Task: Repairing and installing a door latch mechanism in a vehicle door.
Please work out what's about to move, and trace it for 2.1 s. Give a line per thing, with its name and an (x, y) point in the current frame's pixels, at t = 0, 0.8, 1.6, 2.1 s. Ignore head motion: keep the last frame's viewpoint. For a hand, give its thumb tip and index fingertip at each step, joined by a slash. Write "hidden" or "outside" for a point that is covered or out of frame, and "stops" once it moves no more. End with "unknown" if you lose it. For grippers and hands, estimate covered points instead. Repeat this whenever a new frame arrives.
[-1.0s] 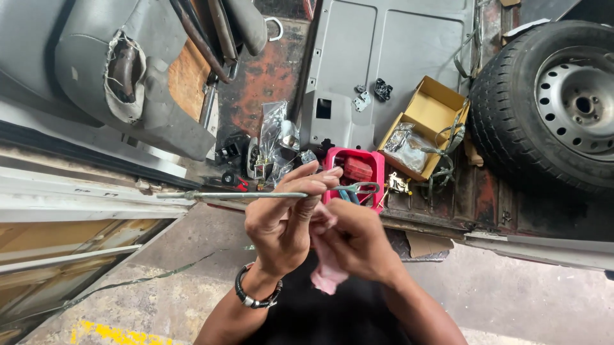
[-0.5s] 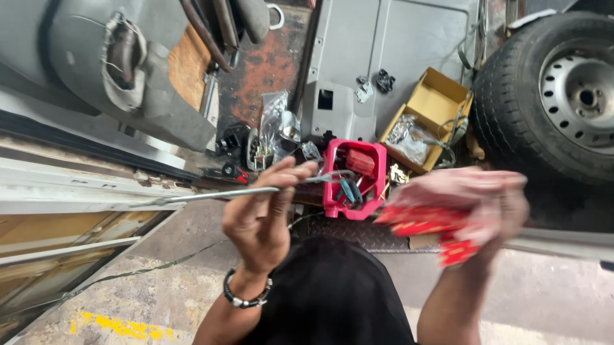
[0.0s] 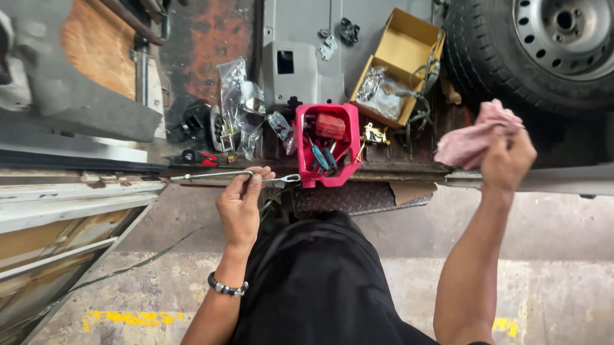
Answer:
metal latch rod with looped end: (235, 173) (265, 145) hidden hidden
pink cloth rag: (477, 137) (416, 140) stops
left hand: (257, 176)/(261, 168) (264, 158)/(253, 149) outside unknown
right hand: (499, 122)/(497, 115) (425, 194)/(426, 200) (290, 210)/(299, 199) (269, 228)/(271, 221)

